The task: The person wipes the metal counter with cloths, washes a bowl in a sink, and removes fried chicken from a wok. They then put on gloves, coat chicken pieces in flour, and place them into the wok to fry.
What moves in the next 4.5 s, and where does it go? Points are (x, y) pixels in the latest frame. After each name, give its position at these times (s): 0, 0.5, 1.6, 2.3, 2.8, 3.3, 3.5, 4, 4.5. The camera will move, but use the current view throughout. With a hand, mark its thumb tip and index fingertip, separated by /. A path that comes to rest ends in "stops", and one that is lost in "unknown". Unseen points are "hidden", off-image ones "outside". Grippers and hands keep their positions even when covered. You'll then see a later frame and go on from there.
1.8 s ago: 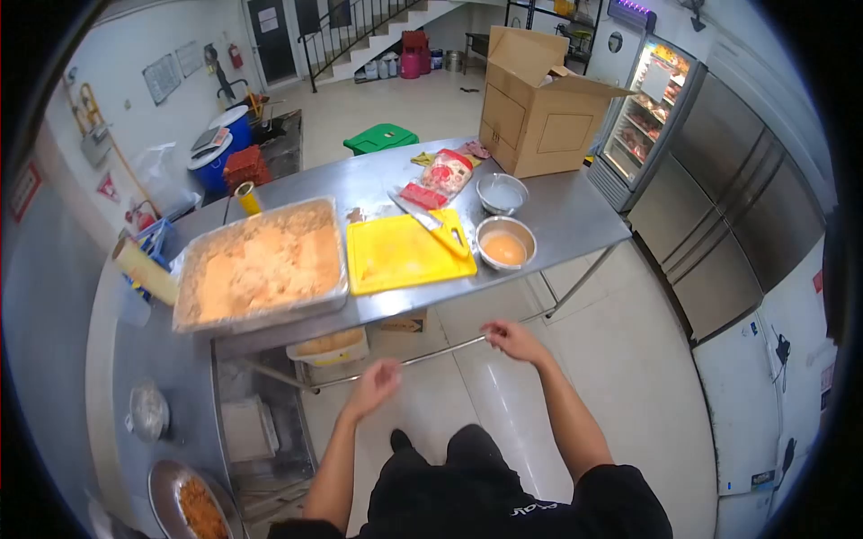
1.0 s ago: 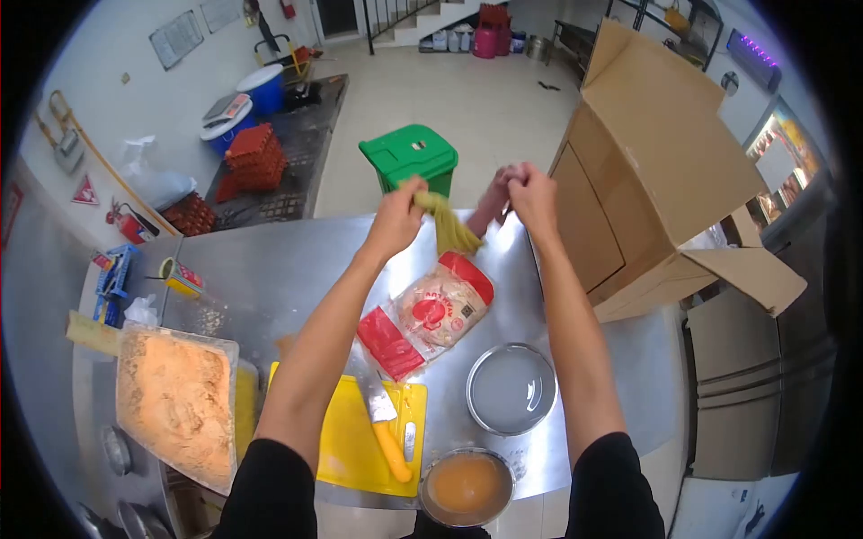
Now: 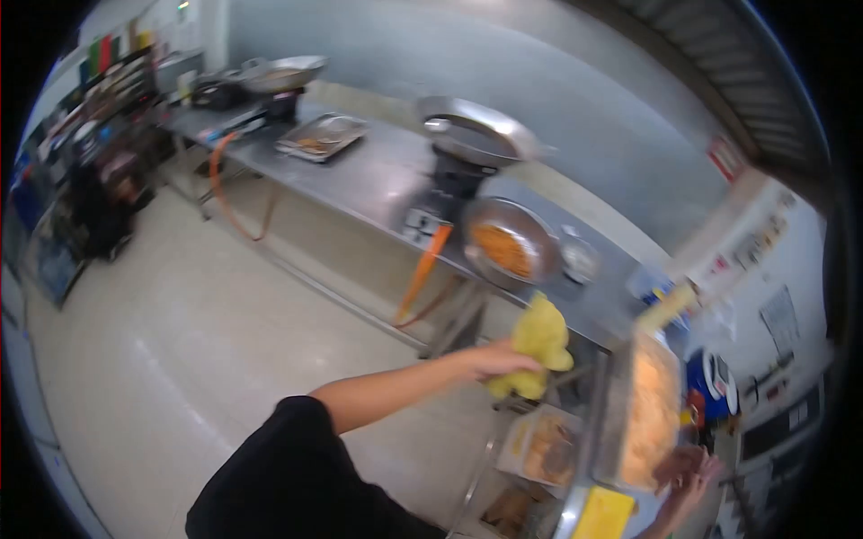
yellow cloth: (537, 345) (163, 240) (229, 62) (230, 68) (227, 66) (223, 68) (217, 91) (251, 90) (274, 116)
pink cloth: (681, 468) (303, 183) (258, 66) (252, 69) (246, 63) (251, 65) (245, 71) (293, 109) (361, 136)
left hand: (542, 372)/(550, 355) (153, 243)/(164, 249) (231, 74)/(237, 75) (242, 78)/(240, 81) (239, 75)/(235, 76) (225, 76)/(227, 78) (216, 98)/(219, 101) (250, 103)/(249, 103) (268, 134)/(270, 128)
right hand: (698, 472)/(709, 455) (347, 181)/(344, 190) (272, 79)/(276, 81) (270, 80)/(267, 84) (265, 74)/(261, 75) (263, 83)/(262, 89) (253, 103)/(257, 107) (318, 136)/(327, 134) (367, 169)/(381, 165)

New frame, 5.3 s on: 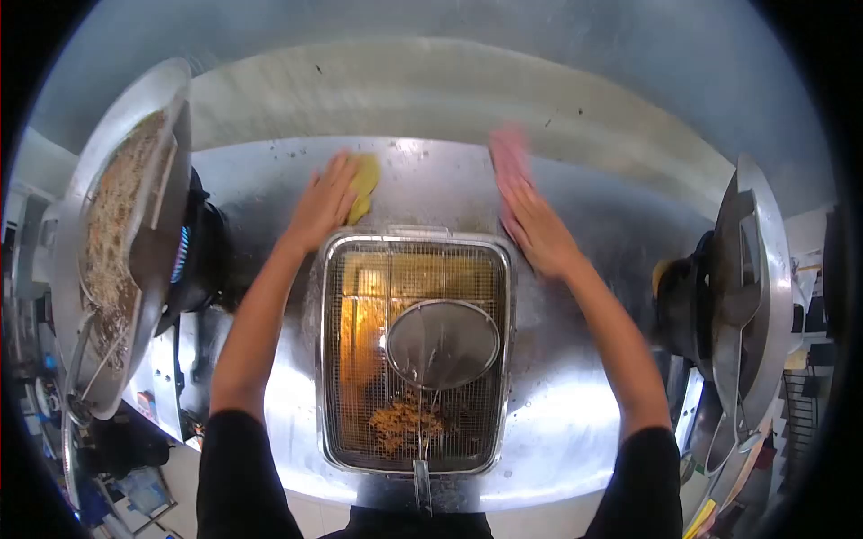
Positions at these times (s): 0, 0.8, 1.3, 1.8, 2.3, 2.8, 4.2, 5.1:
yellow cloth: (359, 186) (406, 192) (305, 253) (301, 435) (326, 473) (335, 417) (430, 480) (594, 415)
pink cloth: (511, 175) (454, 158) (524, 250) (533, 409) (529, 463) (532, 443) (534, 494) (633, 394)
metal tray with wire rack and strainer: (415, 353) (415, 353) (415, 353) (422, 390) (421, 403) (451, 321) (459, 309) (459, 309)
left hand: (352, 189)/(350, 159) (427, 175)/(440, 145) (305, 262)/(325, 238) (332, 441)/(336, 418) (369, 479)/(336, 460) (386, 416)/(354, 388) (433, 495)/(441, 482) (606, 434)/(618, 417)
right hand: (518, 220)/(514, 191) (461, 184)/(461, 183) (529, 278)/(507, 261) (516, 436)/(509, 422) (494, 480)/(503, 464) (505, 456)/(523, 434) (485, 490)/(505, 480) (607, 431)/(617, 412)

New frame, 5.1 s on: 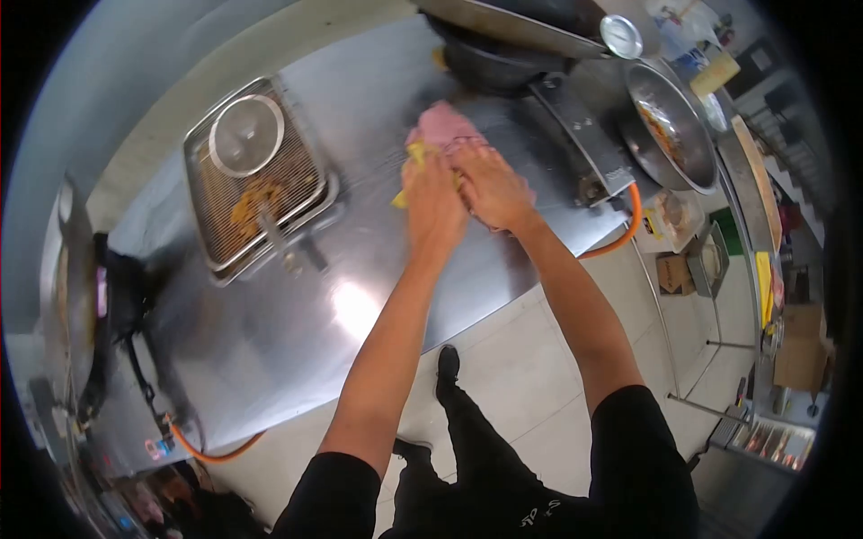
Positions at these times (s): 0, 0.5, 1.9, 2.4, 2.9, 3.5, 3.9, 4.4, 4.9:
yellow cloth: (411, 172) (423, 274) (181, 416) (229, 406) (200, 424) (131, 436) (113, 454) (90, 310) (127, 405)
pink cloth: (448, 133) (483, 246) (153, 344) (211, 385) (183, 404) (119, 421) (113, 450) (93, 301) (134, 422)
pink digital timer: (152, 449) (152, 449) (152, 449) (152, 449) (152, 449) (119, 448) (114, 462) hidden hidden
blue digital timer: (164, 446) (164, 446) (164, 446) (164, 446) (160, 446) (135, 432) (127, 445) (122, 437) (117, 437)
left hand: (457, 187)/(444, 159) (447, 313)/(446, 280) (200, 422)/(178, 410) (223, 414)/(206, 398) (164, 469)/(149, 462) (130, 445)/(119, 437) (124, 454)/(112, 447) (119, 446)/(111, 436) (118, 446)/(110, 436)
right hand: (467, 189)/(456, 162) (437, 295)/(448, 259) (163, 377)/(153, 379) (235, 401)/(224, 390) (180, 402)/(173, 391) (132, 435)/(123, 427) (119, 459)/(111, 450) (83, 299)/(85, 290) (127, 405)/(124, 396)

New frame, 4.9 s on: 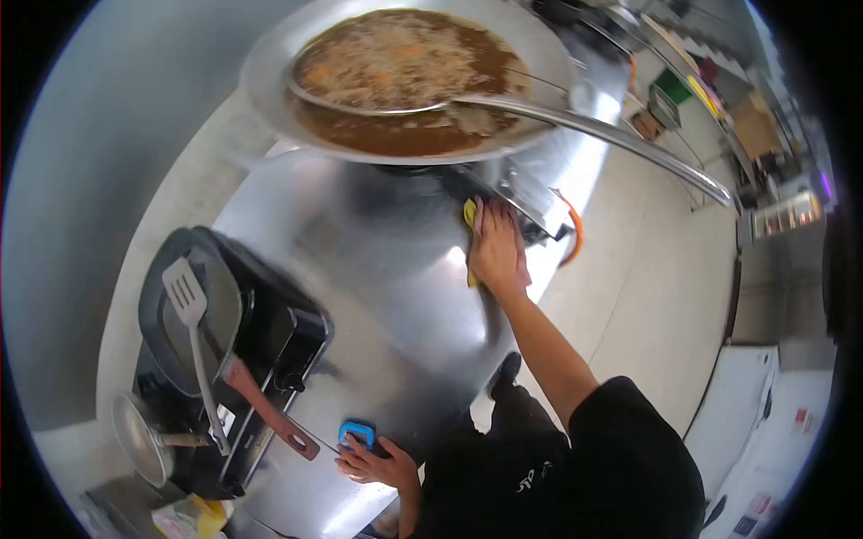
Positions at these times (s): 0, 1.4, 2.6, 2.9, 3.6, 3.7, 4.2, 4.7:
yellow cloth: (472, 236) (583, 111) (560, 108) (477, 114) (514, 121) (492, 222) (572, 109) (492, 292)
pink cloth: (502, 243) (579, 123) (585, 122) (530, 123) (555, 123) (542, 190) (607, 132) (484, 279)
wok of frying chicken: (407, 78) (407, 78) (415, 64) (390, 68) (427, 57) (427, 57) (400, 63) (389, 64)
gas burner with orange hose: (472, 182) (482, 180) (379, 180) (354, 161) (360, 157) (362, 159) (443, 165) (447, 150)
left hand: (379, 438)/(349, 438) (549, 223)/(546, 228) (433, 270)/(400, 273) (376, 270)/(336, 273) (395, 257)/(347, 270) (403, 254)/(357, 270) (551, 214)/(522, 237) (528, 374)/(516, 384)
right hand: (480, 227)/(482, 204) (582, 119)/(591, 101) (566, 118)/(564, 96) (486, 127)/(481, 105) (524, 140)/(520, 133) (523, 201)/(516, 194) (584, 125)/(580, 112) (498, 275)/(488, 247)

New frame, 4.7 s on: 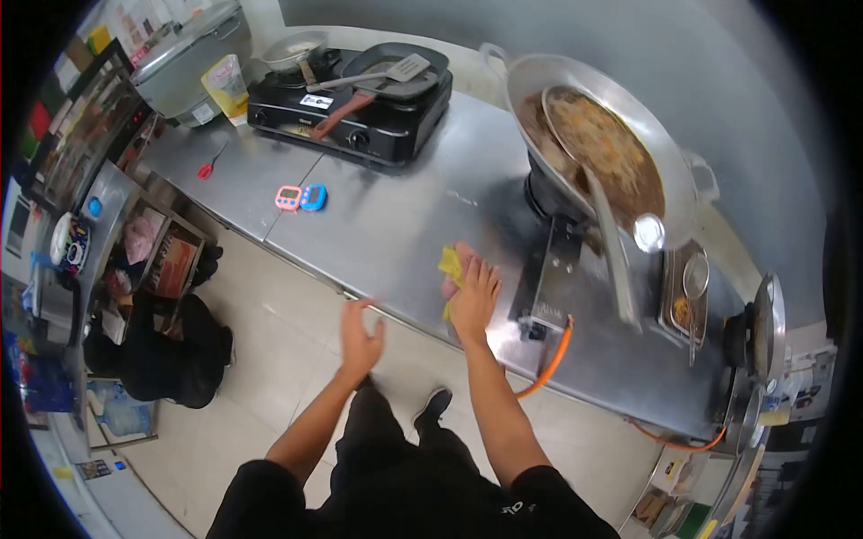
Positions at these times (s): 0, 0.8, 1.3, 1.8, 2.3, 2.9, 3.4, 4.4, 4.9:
yellow cloth: (452, 272) (488, 209) (429, 286) (613, 339) (713, 384) (716, 418) (739, 458) (735, 471) (747, 426)
pink cloth: (461, 261) hidden hidden (598, 380) (694, 423) (719, 409) (732, 464) (729, 475) (742, 430)
left hand: (379, 317)/(371, 298) (328, 207)/(328, 176) (354, 205)/(352, 178) (474, 378)/(478, 363) (555, 454)/(538, 459) (715, 394)/(710, 399) (728, 400)/(723, 399) (743, 432)/(737, 429) (734, 432)/(732, 429)
right hand: (467, 278)/(489, 256) (450, 228)/(457, 224) (423, 301)/(436, 297) (589, 345)/(597, 336) (696, 385)/(703, 383) (715, 426)/(720, 415) (744, 452)/(743, 454) (739, 464)/(738, 464) (753, 421)/(749, 423)

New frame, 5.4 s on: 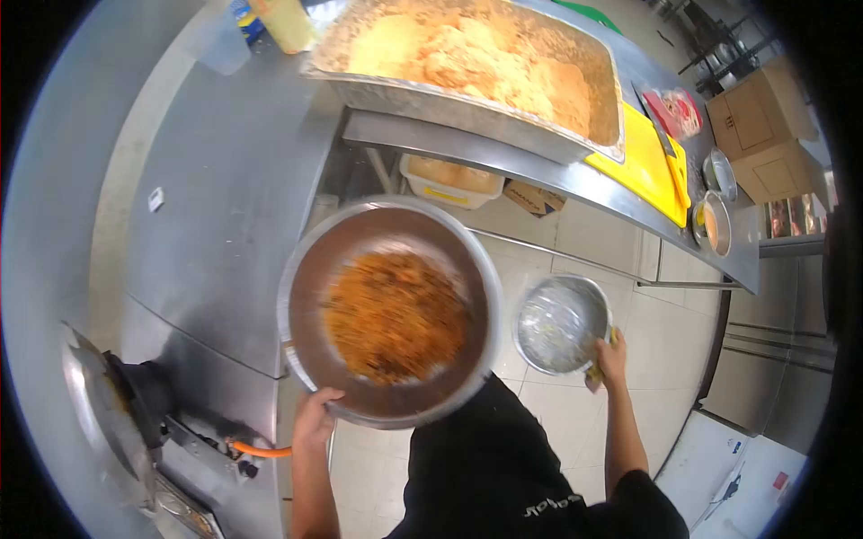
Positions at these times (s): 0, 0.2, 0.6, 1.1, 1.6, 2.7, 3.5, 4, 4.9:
yellow cloth: (601, 361) (623, 387) (635, 403) (564, 354) (341, 209) (200, 473) (207, 502) (203, 443) hidden
pink cloth: (593, 380) (613, 402) (566, 372) (476, 313) (352, 232) (192, 466) (203, 495) (192, 429) (122, 345)
large steel bowl of fried crumbs: (390, 311) (479, 306) (473, 173) (452, 167) (452, 167) (452, 167) (452, 167) (452, 167) hidden
small steel bowl with flour residue: (562, 323) (605, 342) (602, 384) (592, 328) (273, 170) (261, 153) stops
wok of dark oil: (110, 415) (110, 415) (110, 415) (110, 415) (110, 415) (123, 430) (139, 472) stops
gas burner with orange hose: (162, 411) (162, 411) (162, 411) (162, 411) (162, 411) (212, 466) (217, 495) (212, 512) (228, 513)
left hand: (339, 392)/(337, 377) (429, 345)/(430, 336) (473, 192)/(467, 189) (470, 308)/(464, 302) (232, 490)/(235, 490) (204, 481)/(215, 490) (215, 510)/(225, 517) (229, 527)/(228, 531) (238, 463)/(232, 472)
right hand: (599, 343)/(602, 332) (625, 372)/(628, 361) (620, 401)/(635, 396) (618, 339)/(624, 329) (317, 189)/(318, 180) (201, 480)/(201, 471) (209, 509)/(212, 500) (208, 439)/(189, 430) (126, 375)/(122, 376)

